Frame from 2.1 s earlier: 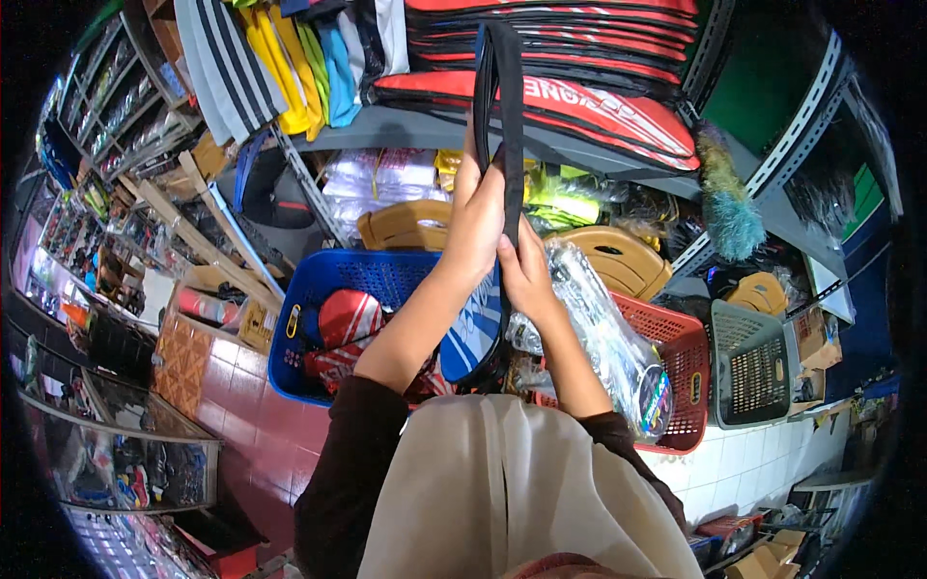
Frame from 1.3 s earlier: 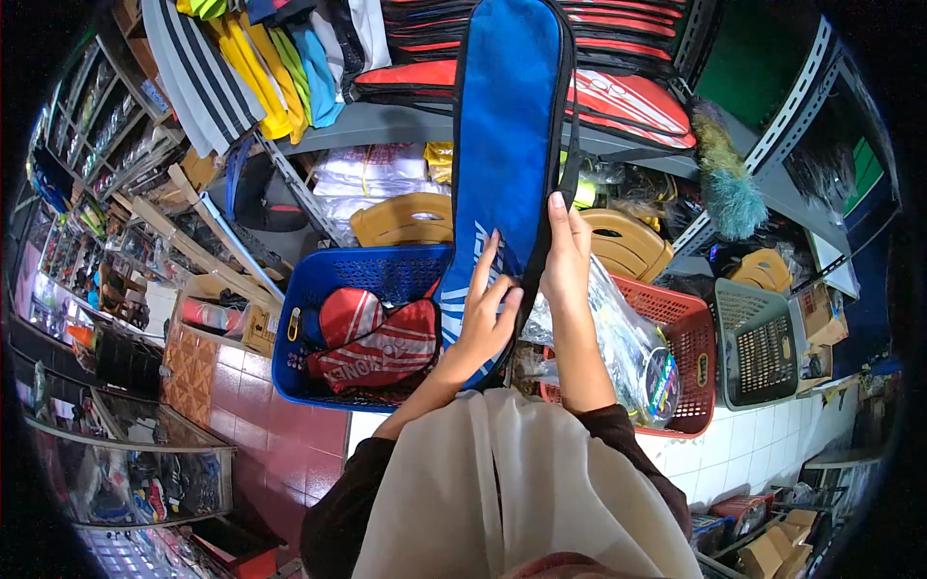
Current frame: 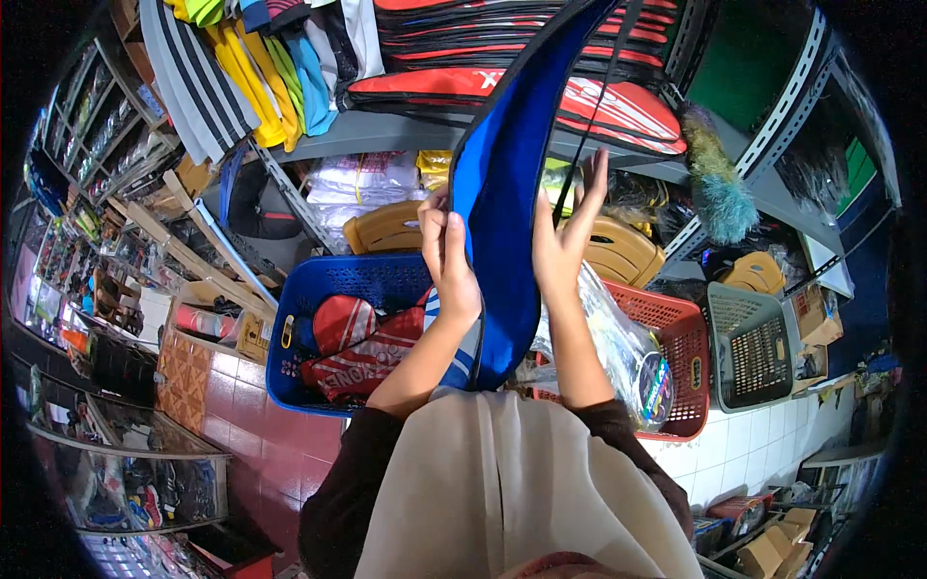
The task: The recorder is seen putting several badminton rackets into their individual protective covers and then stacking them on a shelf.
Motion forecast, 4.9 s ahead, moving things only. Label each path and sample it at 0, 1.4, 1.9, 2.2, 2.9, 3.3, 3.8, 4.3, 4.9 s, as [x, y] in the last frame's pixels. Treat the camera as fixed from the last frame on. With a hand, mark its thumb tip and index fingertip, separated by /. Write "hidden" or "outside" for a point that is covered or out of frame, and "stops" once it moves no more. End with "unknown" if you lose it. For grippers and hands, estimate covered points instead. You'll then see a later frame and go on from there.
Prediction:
blue Yonex racket cover: [504, 203] [522, 221] [529, 212] stops
plastic-wrapped badminton racket: [614, 340] [614, 340] [614, 340] [614, 340] [630, 342] [639, 341] [692, 326] [761, 276] [550, 133]
left hand: [454, 214]/[464, 229] [462, 207]/[434, 187] [651, 231]/[652, 198] [696, 325]/[699, 314] [589, 315]/[593, 313] [603, 339]/[609, 331] [662, 336]/[674, 329] [658, 297]/[664, 283] [572, 256]/[571, 235]
right hand: [536, 192]/[600, 154] [578, 210]/[598, 194] [632, 240]/[639, 225] [668, 324]/[663, 319] [615, 365]/[610, 357] [623, 343]/[616, 343] [682, 344]/[675, 347] [703, 289]/[703, 285] [620, 209]/[620, 198]

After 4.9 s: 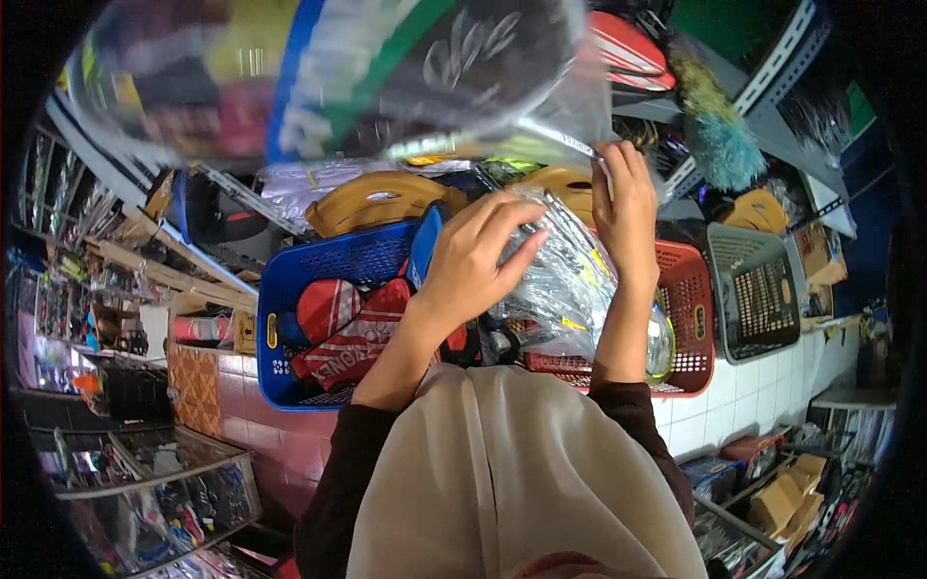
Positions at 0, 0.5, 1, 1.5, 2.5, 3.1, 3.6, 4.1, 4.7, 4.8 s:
blue Yonex racket cover: [424, 249] [424, 249] [424, 249] [424, 249] [435, 243] [430, 239] [427, 258] [409, 216] [435, 186] [436, 170]
plastic-wrapped badminton racket: [478, 94] [454, 187] [470, 149] [471, 141] [499, 164] [488, 145] [485, 133] [498, 118] [464, 119] [468, 111]
left hand: [541, 238]/[536, 212] [448, 217]/[421, 158] [423, 183]/[374, 185] [420, 157]/[411, 143] [433, 249]/[426, 236] [427, 254]/[422, 238] [417, 233]/[416, 237] [402, 211]/[406, 227] [436, 170]/[431, 192] [439, 166]/[432, 192]
right hand: [600, 166]/[599, 154] [588, 137]/[582, 126] [500, 74]/outside [517, 188]/[513, 154] [531, 200]/[524, 163] [518, 204]/[516, 163] [512, 195]/[510, 156] [528, 189]/[525, 141] [476, 200]/[490, 147] [464, 198]/[489, 143]

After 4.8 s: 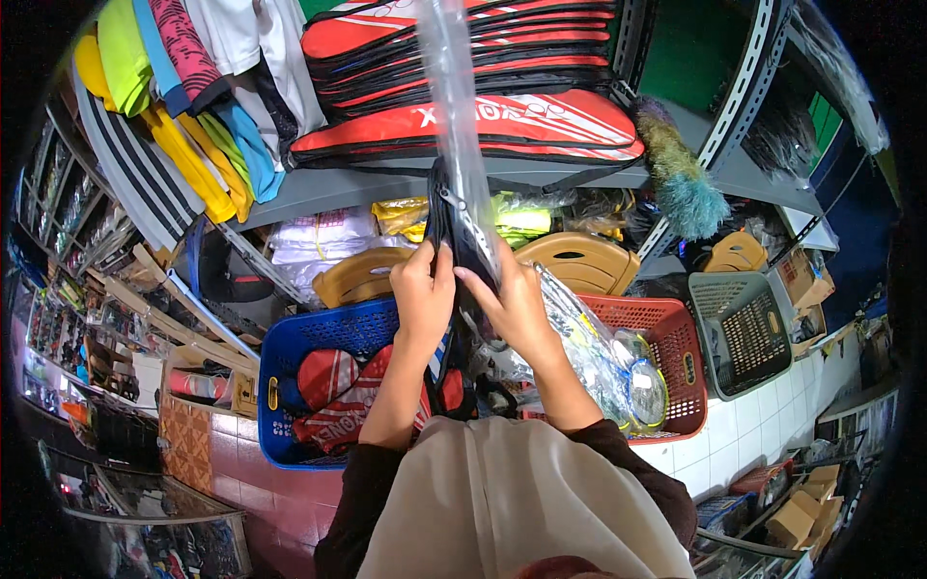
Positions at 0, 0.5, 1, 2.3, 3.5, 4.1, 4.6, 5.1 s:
blue Yonex racket cover: [442, 246] [458, 218] [456, 249] [461, 183] [459, 192] [477, 210] [475, 209] [475, 231]
plastic-wrapped badminton racket: [468, 195] [491, 158] [509, 166] [619, 113] [515, 162] [454, 204] [450, 205] [471, 216]
left hand: [443, 243]/[438, 265] [473, 241]/[459, 214] [442, 358]/[428, 331] [487, 218]/[483, 177] [478, 248]/[475, 215] [439, 255]/[441, 236] [442, 279]/[442, 259] [453, 258]/[437, 227]
right hand: [466, 270]/[485, 223] [491, 248]/[489, 211] [503, 241]/[501, 208] [654, 153]/[659, 92] [539, 225]/[534, 172] [489, 315]/[483, 279] [459, 285]/[479, 241] [434, 105]/[449, 76]

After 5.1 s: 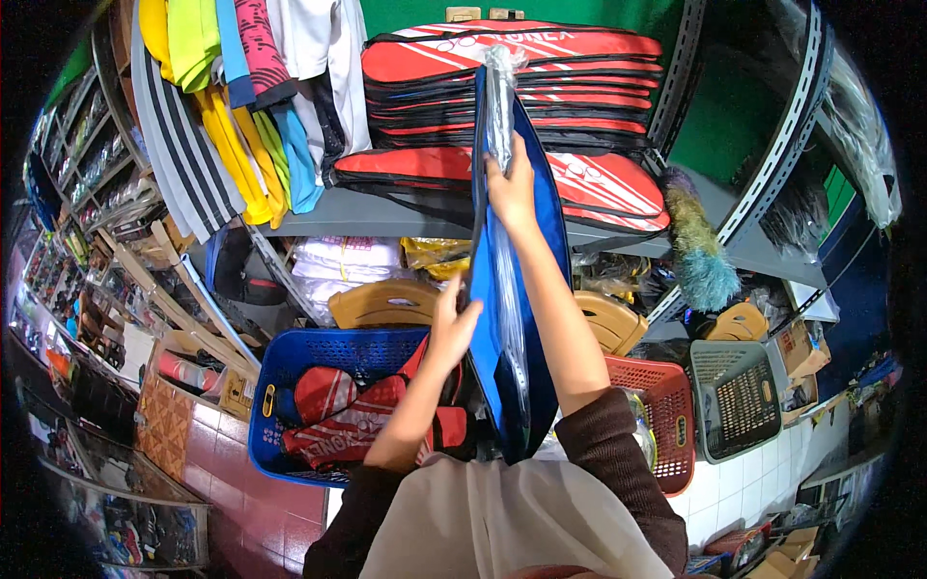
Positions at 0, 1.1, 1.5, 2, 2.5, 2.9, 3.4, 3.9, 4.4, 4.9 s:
blue Yonex racket cover: [507, 282] [503, 279] [520, 281] [508, 276] [519, 267] [502, 250] [504, 250] [491, 248] [499, 253] [500, 248]
plastic-wrapped badminton racket: [505, 268] [500, 264] [492, 262] [502, 218] [500, 64] [513, 55] [503, 65] hidden hidden hidden
left hand: [482, 305]/[470, 272] [442, 78]/[441, 86] [445, 64]/[465, 69] [464, 48]/[454, 58] [481, 31]/[474, 37] [502, 46]/[495, 43] [492, 36]/[478, 38] [479, 55]/[467, 55] [496, 76]/[493, 69] [516, 93]/[504, 89]
right hand: [488, 154]/[506, 128] [482, 183]/[502, 130] [470, 189]/[481, 130] [488, 180]/[497, 128] [492, 89]/[510, 76] [494, 100]/[501, 66] [490, 93]/[528, 50] [475, 90]/[486, 65] [499, 102]/[499, 83] [513, 84]/[514, 51]

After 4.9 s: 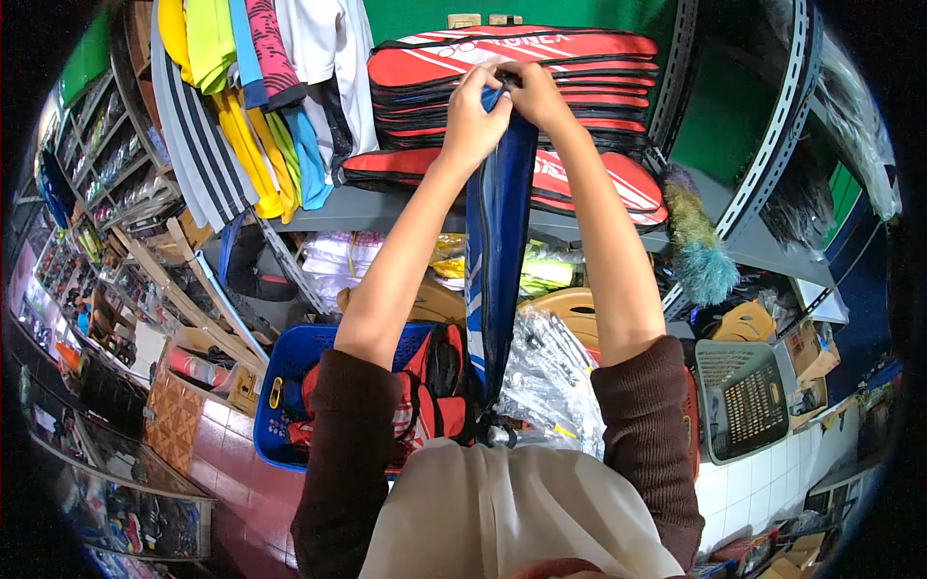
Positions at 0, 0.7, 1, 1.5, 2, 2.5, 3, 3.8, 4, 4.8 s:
blue Yonex racket cover: [495, 239] [484, 242] [487, 238] [478, 219] [452, 210] [470, 251] [457, 238] [467, 269] [463, 273] [462, 185]
left hand: [507, 92]/[495, 88] [461, 82]/[475, 91] [466, 72]/[483, 81] [453, 32]/[473, 53] outside/[429, 5] [493, 204]/[448, 164] [434, 110]/[444, 103] [396, 98]/[409, 95] [378, 104]/[392, 98] [343, 100]/[368, 80]
right hand: [506, 85]/[506, 53] [493, 102]/[479, 68] [497, 77]/[491, 64] [507, 114]/[502, 110] [484, 315]/[477, 308] [487, 306]/[478, 298] [482, 354]/[471, 345] [512, 429]/[508, 421] [511, 436]/[506, 426] [571, 296]/[602, 283]

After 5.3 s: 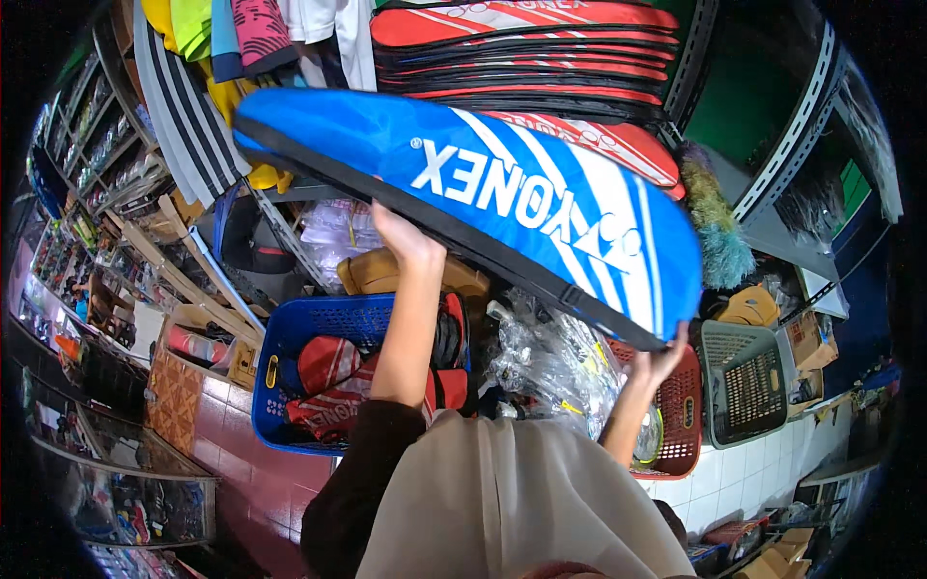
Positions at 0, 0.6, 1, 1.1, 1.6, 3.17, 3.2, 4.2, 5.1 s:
blue Yonex racket cover: [485, 195] [532, 140] [519, 128] [519, 128] [513, 127] [582, 154] stops
red Yonex racket cover: hidden [447, 384] [447, 384] [447, 384] [447, 384] [434, 370] [432, 367] [458, 251] [536, 178]
left hand: [370, 180]/[393, 155] [467, 150]/[478, 163] [424, 131]/[420, 149] [430, 139]/[421, 155] [433, 147]/[414, 135] [448, 397]/[434, 367] [442, 392]/[431, 365] [475, 280]/[457, 244] [537, 348]/[516, 342]
right hand: [684, 325]/[673, 304] [693, 158]/[688, 160] [620, 150]/[634, 141] [616, 156]/[630, 148] [564, 167]/[583, 144] [438, 358]/[439, 339] [438, 354]/[435, 335] [470, 325]/[466, 304] [579, 142]/[572, 131]

